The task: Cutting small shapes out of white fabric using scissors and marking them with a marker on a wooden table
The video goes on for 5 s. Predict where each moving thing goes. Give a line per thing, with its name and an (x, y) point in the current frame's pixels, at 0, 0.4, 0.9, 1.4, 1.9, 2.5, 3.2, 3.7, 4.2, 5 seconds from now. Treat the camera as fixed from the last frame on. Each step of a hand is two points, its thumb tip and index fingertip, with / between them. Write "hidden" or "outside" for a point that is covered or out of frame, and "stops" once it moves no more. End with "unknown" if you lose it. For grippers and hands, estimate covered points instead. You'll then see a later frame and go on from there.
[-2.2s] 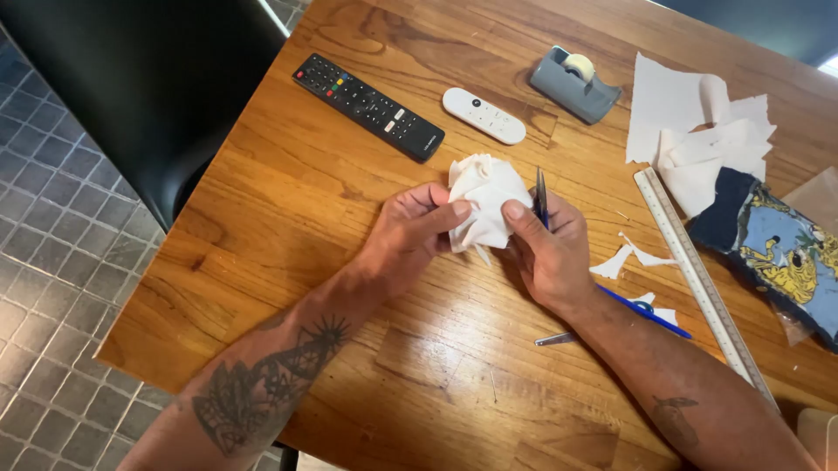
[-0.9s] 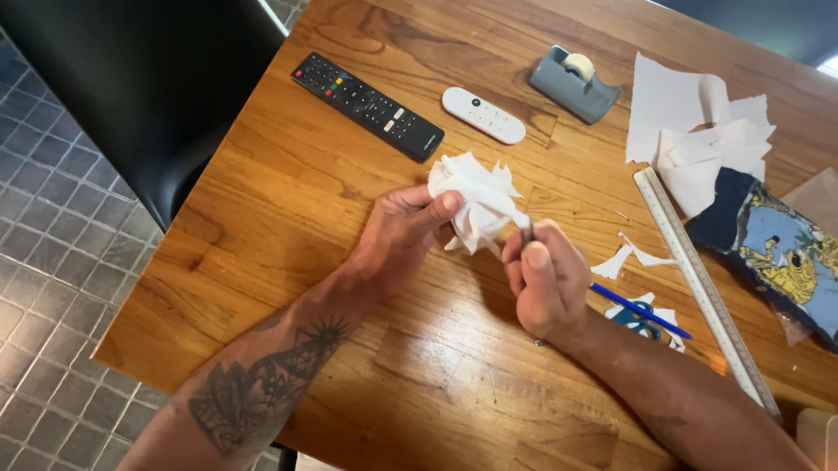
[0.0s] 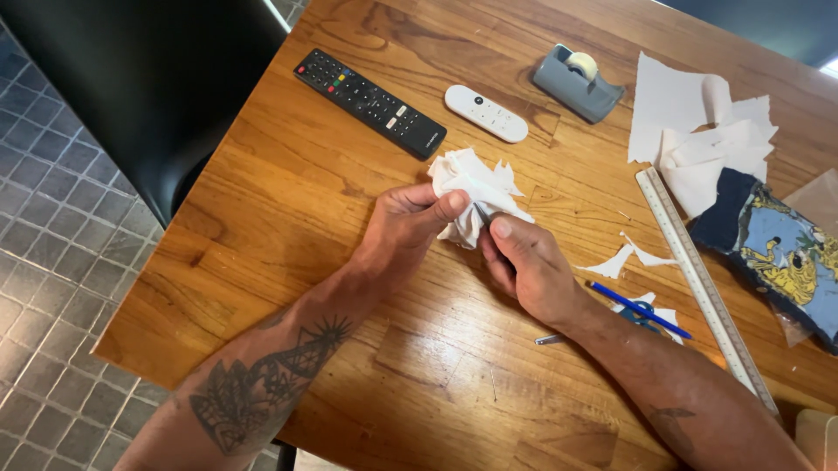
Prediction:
white fabric piece: (469, 194) (470, 194) (478, 198) (486, 206) (485, 208) (484, 221) (497, 223) (495, 224) (489, 231) (493, 247)
blue-handled thread snips: (486, 217) (484, 217) (531, 209) (544, 212) (542, 210) (545, 227) (561, 225) (567, 232) (553, 244) (562, 253)
left hand: (478, 193)/(481, 197) (474, 199)/(478, 202) (482, 208)/(482, 212) (486, 204)/(480, 221) (493, 215)/(488, 218) (496, 231)/(478, 253) (506, 254)/(493, 220) (488, 239)/(484, 219) (485, 218)/(480, 204) (488, 230)/(485, 222)
right hand: (501, 222)/(483, 263) (500, 222)/(486, 263) (496, 207)/(501, 193) (507, 204)/(514, 209) (514, 206)/(508, 212) (498, 222)/(507, 207) (545, 221)/(547, 216) (541, 225)/(543, 222) (526, 223)/(537, 220) (533, 230)/(546, 228)

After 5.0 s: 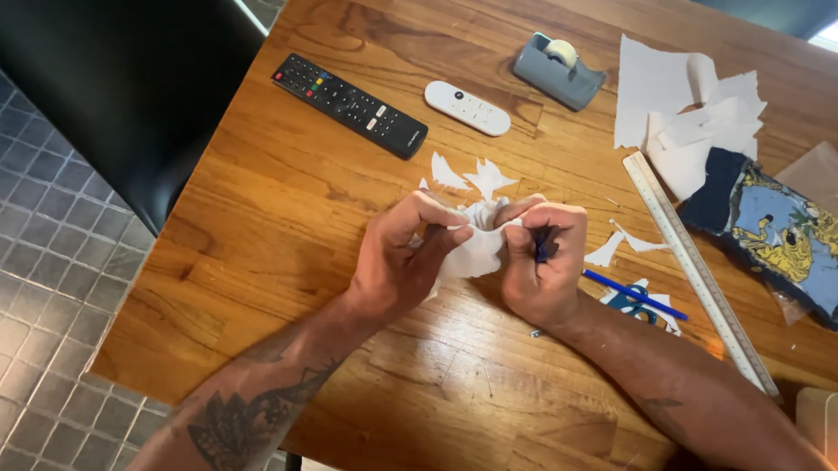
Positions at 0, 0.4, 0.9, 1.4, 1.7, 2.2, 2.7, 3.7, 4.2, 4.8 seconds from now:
white fabric piece: (474, 245) (478, 251) (472, 238) (465, 233) (460, 235) (462, 236) (454, 225) (442, 227) stops
blue-handled thread snips: (543, 246) (548, 246) (548, 262) (535, 232) (529, 213) (533, 210) (490, 206) (467, 209) stops
left hand: (468, 228)/(465, 220) (472, 235)/(467, 216) (473, 240)/(469, 235) (473, 242)/(466, 230) (468, 235)/(465, 221) (463, 211)/(468, 207) (452, 199)/(453, 192) (445, 195)/(448, 194) stops
right hand: (512, 224)/(526, 222) (515, 226)/(528, 225) (507, 242)/(522, 244) (475, 230)/(495, 191) (475, 220)/(478, 204) (482, 209)/(485, 202) (495, 215)/(480, 201) (477, 208)/(461, 243) stops

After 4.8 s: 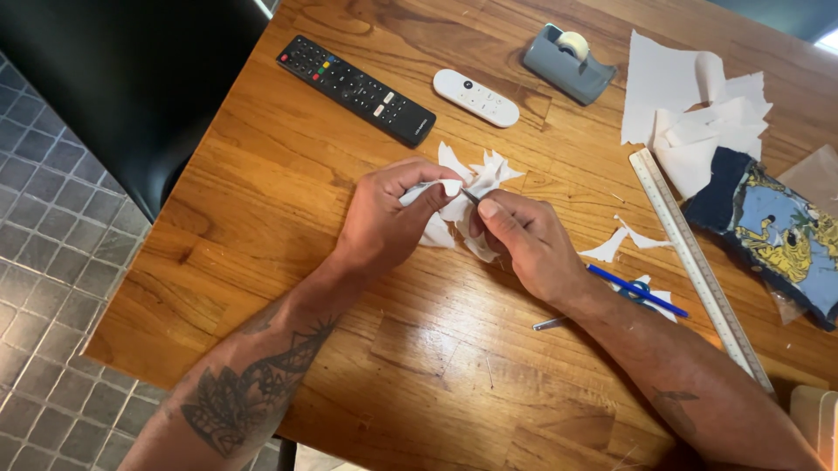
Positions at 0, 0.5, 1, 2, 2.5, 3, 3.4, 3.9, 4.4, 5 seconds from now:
white fabric piece: (452, 213) (458, 213) (466, 215) (473, 221) (466, 221) (468, 226) (463, 232) (469, 233) (465, 229) (468, 208)
blue-handled thread snips: (473, 199) (473, 198) (531, 192) (543, 189) (538, 189) (547, 182) (531, 187) (531, 195) (532, 193) (535, 186)
left hand: (454, 180)/(462, 177) (455, 183)/(463, 180) (461, 184)/(466, 181) (467, 196)/(467, 198) (473, 210)/(469, 198) (472, 214)/(472, 193) (468, 207)/(471, 196) (472, 205)/(472, 200) (468, 206)/(467, 201) (463, 196)/(455, 156)
right hand: (482, 197)/(473, 238) (472, 202)/(465, 237) (488, 190)/(496, 153) (484, 194)/(492, 187) (492, 190)/(502, 182) (485, 185)/(497, 178) (481, 197)/(494, 185) stops

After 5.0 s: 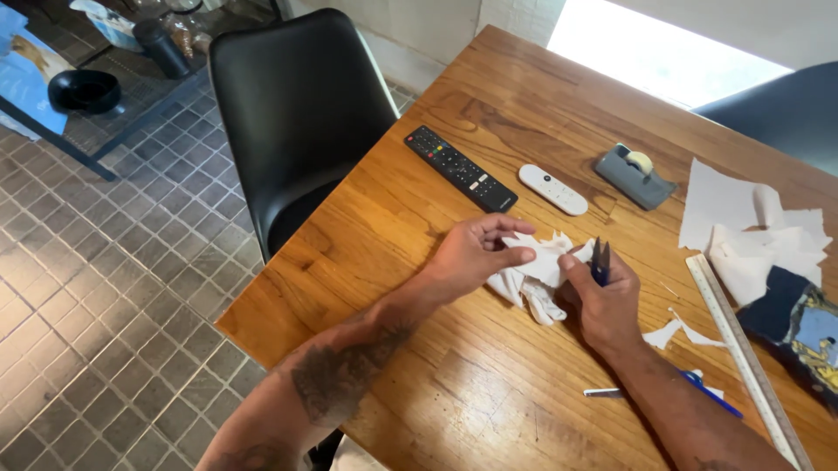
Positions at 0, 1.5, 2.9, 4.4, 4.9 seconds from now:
blue-handled thread snips: (600, 263) (600, 273) (606, 268) (592, 287) (604, 279)
left hand: (537, 261)/(534, 229) (533, 265)/(525, 247) (534, 266)/(529, 240) (552, 264)/(538, 261) (542, 250)/(534, 243)
right hand: (561, 255)/(568, 260) (570, 257)/(575, 268) (567, 252)/(569, 250) (563, 266)/(564, 269) (560, 270)/(576, 238)

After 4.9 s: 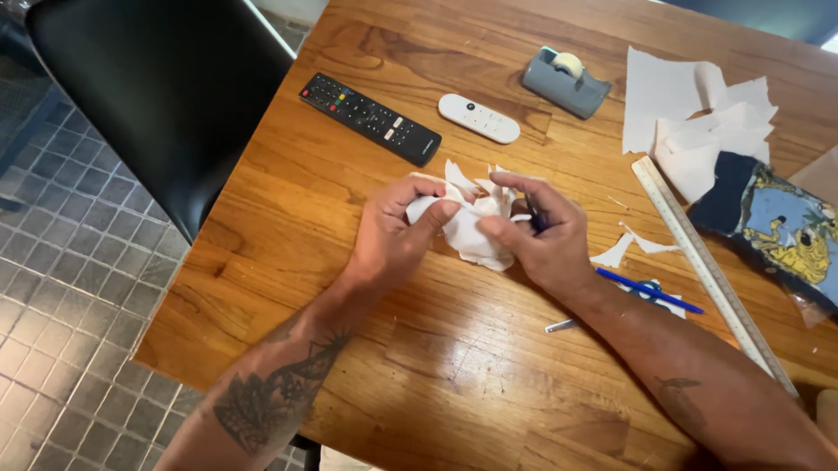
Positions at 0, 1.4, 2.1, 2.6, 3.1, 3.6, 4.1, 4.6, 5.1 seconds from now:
white fabric piece: (471, 228) (474, 229) (451, 229) stops
blue-handled thread snips: (536, 216) (528, 259) (485, 271) (504, 229) (481, 226) stops
left hand: (462, 199)/(452, 193) (469, 217)/(466, 211) (461, 207)/(451, 177) (459, 208)/(449, 177) (461, 205)/(446, 174) (459, 206)/(445, 174) (460, 203)/(444, 172) (461, 205)/(445, 174) (464, 208)/(446, 178)
right hand: (488, 217)/(499, 175) (484, 234)/(487, 222) (476, 278)/(487, 241) (514, 212)/(485, 236) (489, 225)/(471, 254) stops

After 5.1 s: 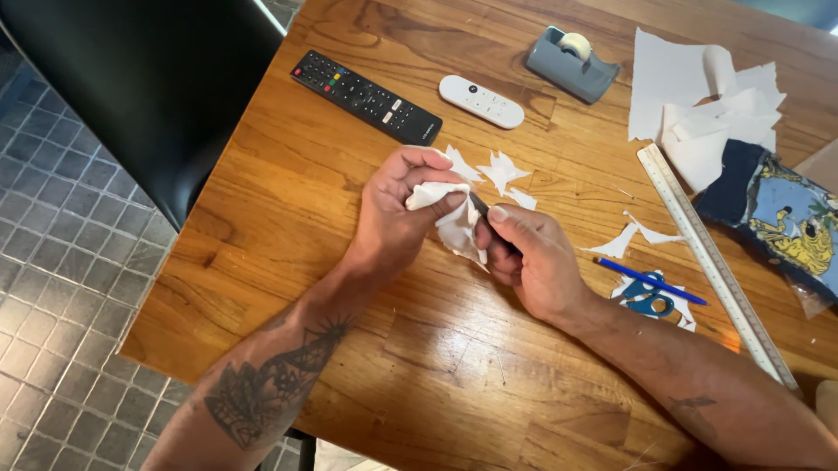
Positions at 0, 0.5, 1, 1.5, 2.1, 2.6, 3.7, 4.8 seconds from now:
white fabric piece: (453, 220) (453, 220) (453, 216) (453, 213) (472, 229) (466, 214) (459, 213) (480, 232)
blue-handled thread snips: (488, 217) (486, 214) (482, 210) (480, 206) (531, 192) (531, 200) (509, 217) (552, 245)
left hand: (466, 197)/(447, 165) (464, 196)/(442, 162) (469, 194)/(449, 164) (468, 195)/(449, 169) (482, 212)/(460, 177) (464, 188)/(436, 164) (477, 206)/(474, 199) (479, 222)/(471, 211)
right hand: (496, 211)/(476, 243) (493, 210)/(476, 244) (494, 213)/(478, 244) (495, 213)/(478, 243) (483, 197)/(491, 186) (488, 192)/(500, 194) (476, 221)/(484, 214) (493, 227)/(503, 215)

